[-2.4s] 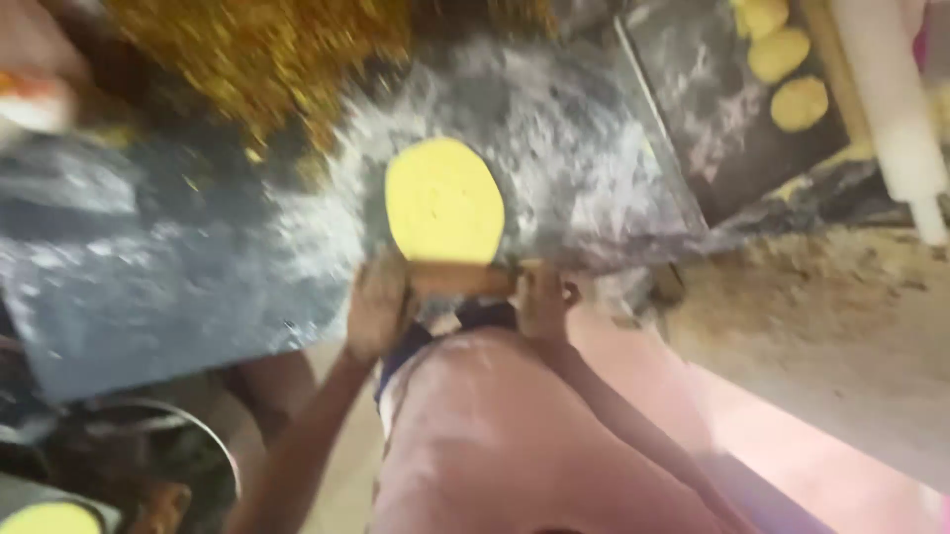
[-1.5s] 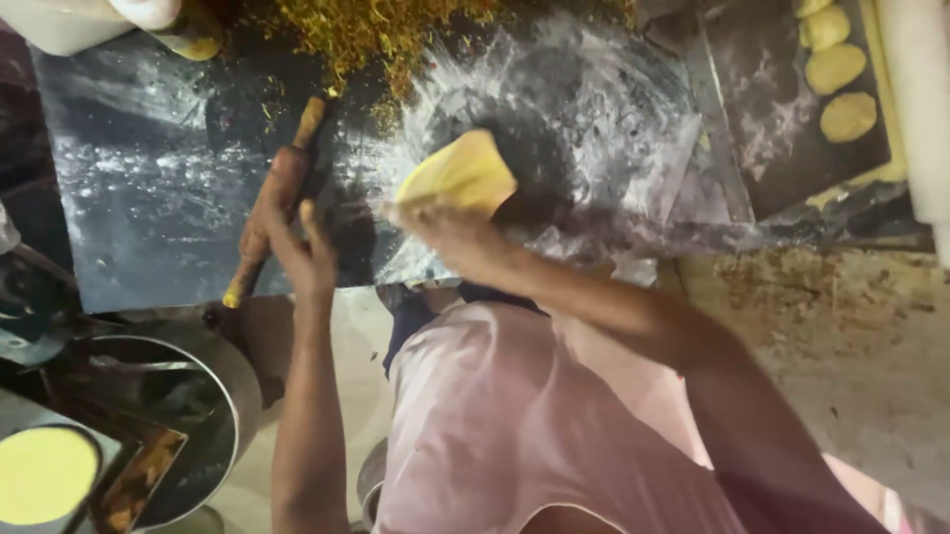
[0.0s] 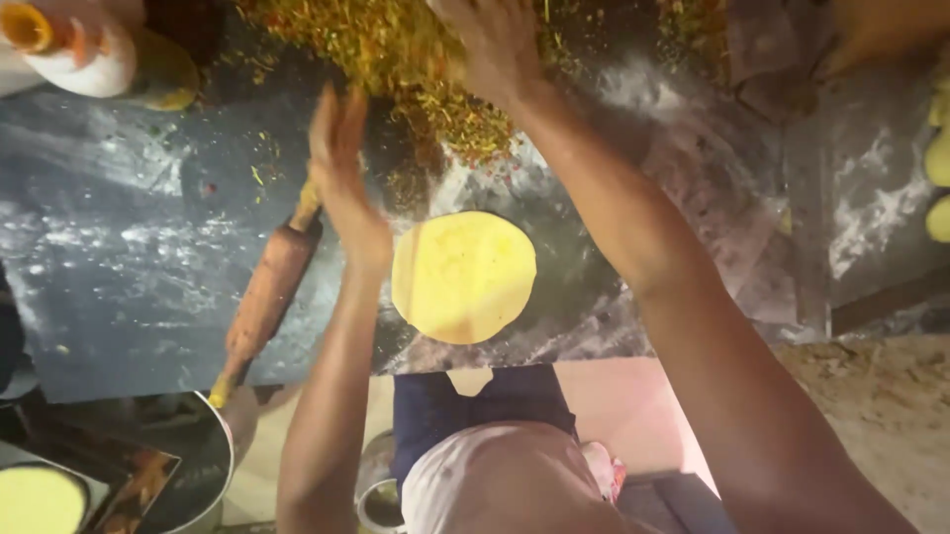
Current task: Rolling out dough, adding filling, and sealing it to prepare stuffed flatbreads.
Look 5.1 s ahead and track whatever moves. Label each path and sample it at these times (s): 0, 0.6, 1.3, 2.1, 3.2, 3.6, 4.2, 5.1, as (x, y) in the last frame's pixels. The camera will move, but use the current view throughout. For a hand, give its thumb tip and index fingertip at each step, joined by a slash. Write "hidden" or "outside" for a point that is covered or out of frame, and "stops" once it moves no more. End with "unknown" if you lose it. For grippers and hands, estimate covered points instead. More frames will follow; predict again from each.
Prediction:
rolled yellow dough round: (463, 277) (463, 277) (463, 277) (463, 277) (443, 282) (446, 283) (439, 280) (447, 276)
handful of shredded vegetable filling: hidden (530, 176) (452, 355) (434, 345) (437, 353) (434, 337) hidden hidden
left hand: (323, 178)/(338, 102) (386, 318)/(382, 260) (400, 330)/(434, 271) (353, 217)/(318, 160) (411, 291)/(409, 282) (432, 295)/(433, 290) (427, 298)/(427, 284) (421, 294)/(426, 285)

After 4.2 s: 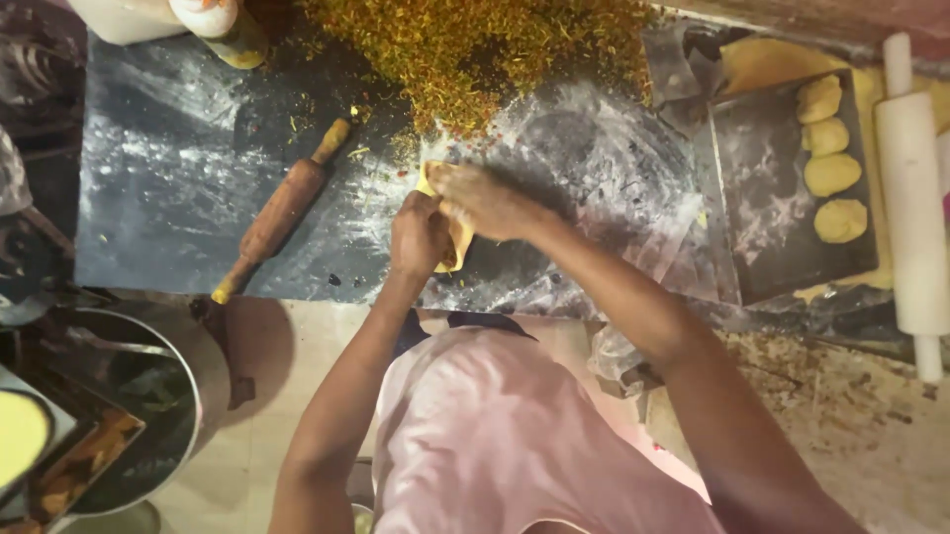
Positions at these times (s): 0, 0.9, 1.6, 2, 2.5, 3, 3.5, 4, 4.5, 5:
rolled yellow dough round: (450, 218) (455, 226) (458, 228) (450, 227) (461, 237) (476, 242) (477, 266) (485, 264) (477, 266) (474, 268)
handful of shredded vegetable filling: hidden hidden (444, 249) (433, 242) (451, 252) (492, 263) (523, 271) (517, 257) (510, 260) (502, 264)
left hand: (442, 215)/(443, 204) (437, 213)/(442, 205) (445, 204)/(450, 203) (440, 195)/(442, 192) (462, 208)/(460, 210) (465, 209)/(482, 177) (462, 269)/(461, 228) (471, 271)/(471, 229) (471, 271)/(483, 240) (469, 271)/(484, 245)
right hand: (448, 194)/(435, 170) (466, 172)/(443, 171) (476, 192)/(465, 179) (464, 188)/(452, 180) (479, 205)/(475, 198) (486, 223)/(482, 210) (464, 255)/(452, 255) (514, 242)/(504, 226) (506, 275)/(490, 255) (504, 285)/(490, 255)

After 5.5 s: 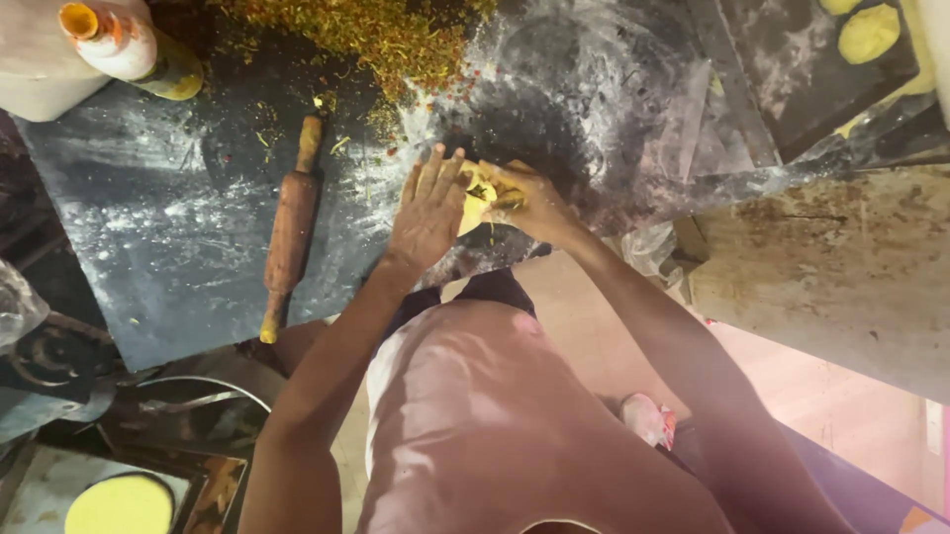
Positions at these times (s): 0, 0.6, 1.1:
left hand: (459, 202)/(464, 174) (461, 199)/(456, 154) (441, 215)/(451, 182)
right hand: (486, 205)/(480, 172) (474, 193)/(469, 183) (469, 196)/(462, 181)

